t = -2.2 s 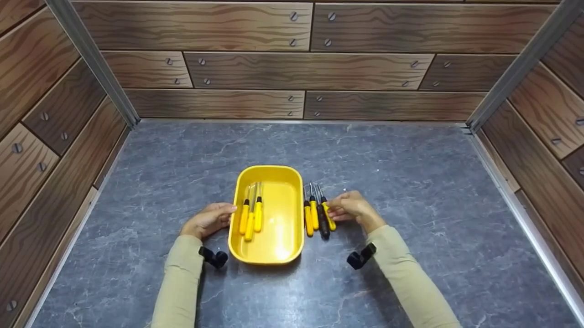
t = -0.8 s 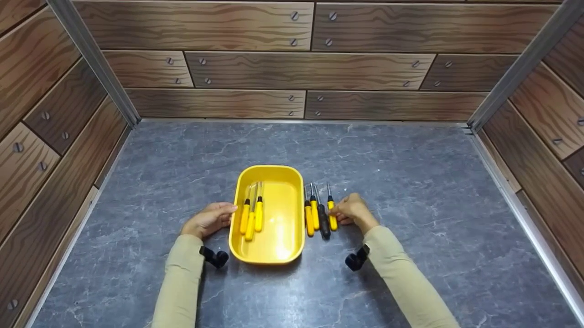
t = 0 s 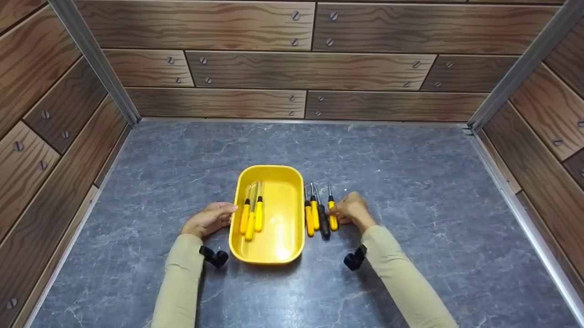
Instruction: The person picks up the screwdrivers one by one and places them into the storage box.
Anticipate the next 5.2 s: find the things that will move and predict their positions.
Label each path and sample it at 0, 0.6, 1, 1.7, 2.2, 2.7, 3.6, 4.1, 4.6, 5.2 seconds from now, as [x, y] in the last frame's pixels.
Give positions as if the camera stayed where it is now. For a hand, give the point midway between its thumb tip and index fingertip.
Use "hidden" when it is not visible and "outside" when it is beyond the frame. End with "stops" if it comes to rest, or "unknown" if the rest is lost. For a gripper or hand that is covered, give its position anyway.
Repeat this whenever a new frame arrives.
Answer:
yellow-handled screwdriver: [332, 209] [333, 208] [332, 206] [331, 203] [331, 202] [329, 199] [322, 198] [319, 195] [316, 194] [310, 193]
right hand: [339, 216] [340, 214] [340, 213] [338, 211] [339, 211] [337, 208] [331, 207] [328, 205] [324, 203] [318, 203]

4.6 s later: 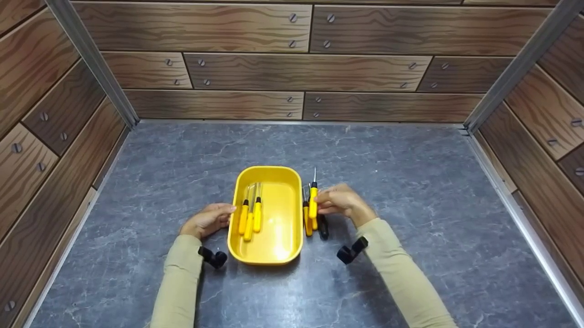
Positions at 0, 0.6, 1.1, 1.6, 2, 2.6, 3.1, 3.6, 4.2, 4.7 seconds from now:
yellow-handled screwdriver: [314, 194] [308, 194] [305, 194] [299, 193] [295, 193] [290, 194] [284, 194] [279, 195] [275, 197] [270, 198]
right hand: [322, 204] [316, 203] [313, 202] [308, 201] [304, 202] [300, 202] [293, 203] [289, 204] [285, 206] [280, 208]

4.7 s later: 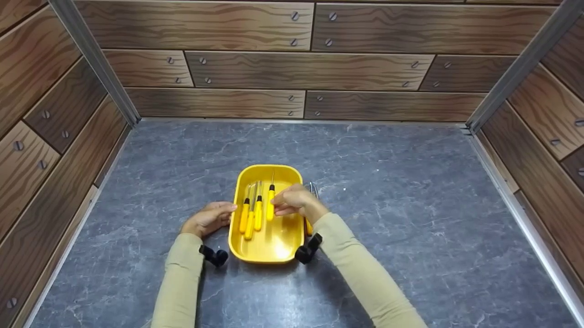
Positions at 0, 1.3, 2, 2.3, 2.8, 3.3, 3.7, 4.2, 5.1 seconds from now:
yellow-handled screwdriver: [271, 197] [266, 199] [267, 200] [268, 202] [266, 204] stops

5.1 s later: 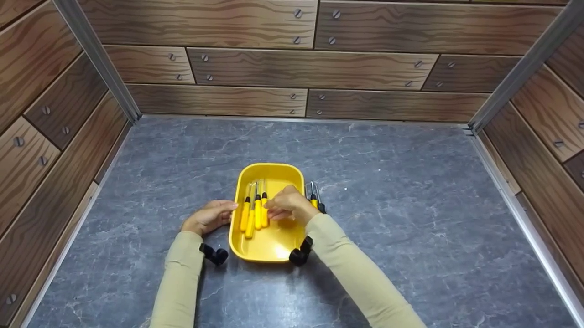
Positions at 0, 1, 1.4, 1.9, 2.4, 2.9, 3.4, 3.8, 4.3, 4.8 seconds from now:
right hand: [275, 210] [287, 210] [294, 209] [300, 207] [309, 206] [315, 208] [323, 210] [328, 211] [333, 213] [335, 218]

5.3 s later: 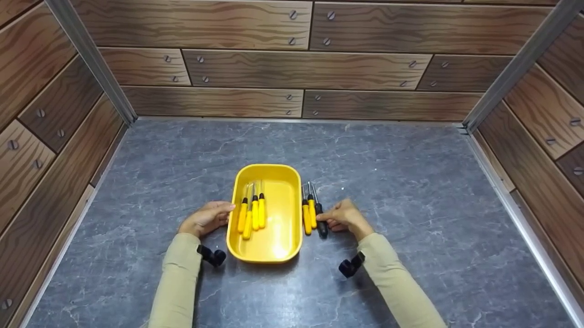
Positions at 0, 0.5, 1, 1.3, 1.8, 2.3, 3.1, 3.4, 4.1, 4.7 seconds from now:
black-handled screwdriver: [319, 211] [319, 211] [320, 211] [319, 210] [321, 211] [321, 208] [322, 202] [322, 199] [318, 195] [313, 194]
right hand: [329, 220] [327, 223] [327, 224] [329, 223] [330, 223] [331, 221] [331, 216] [331, 214] [328, 210] [322, 209]

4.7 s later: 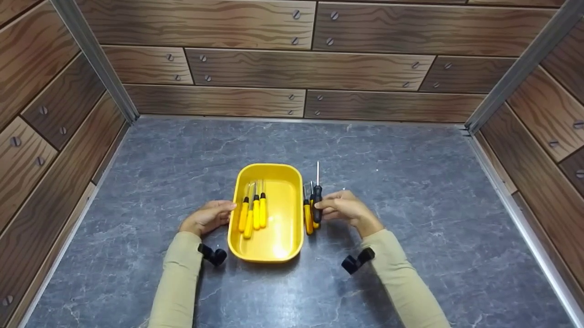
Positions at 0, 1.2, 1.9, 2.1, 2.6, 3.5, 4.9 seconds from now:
black-handled screwdriver: [318, 193] [308, 191] [301, 191] [298, 192] [294, 194] [287, 194] [276, 195]
right hand: [323, 209] [313, 207] [307, 206] [304, 207] [300, 209] [293, 209] [283, 212]

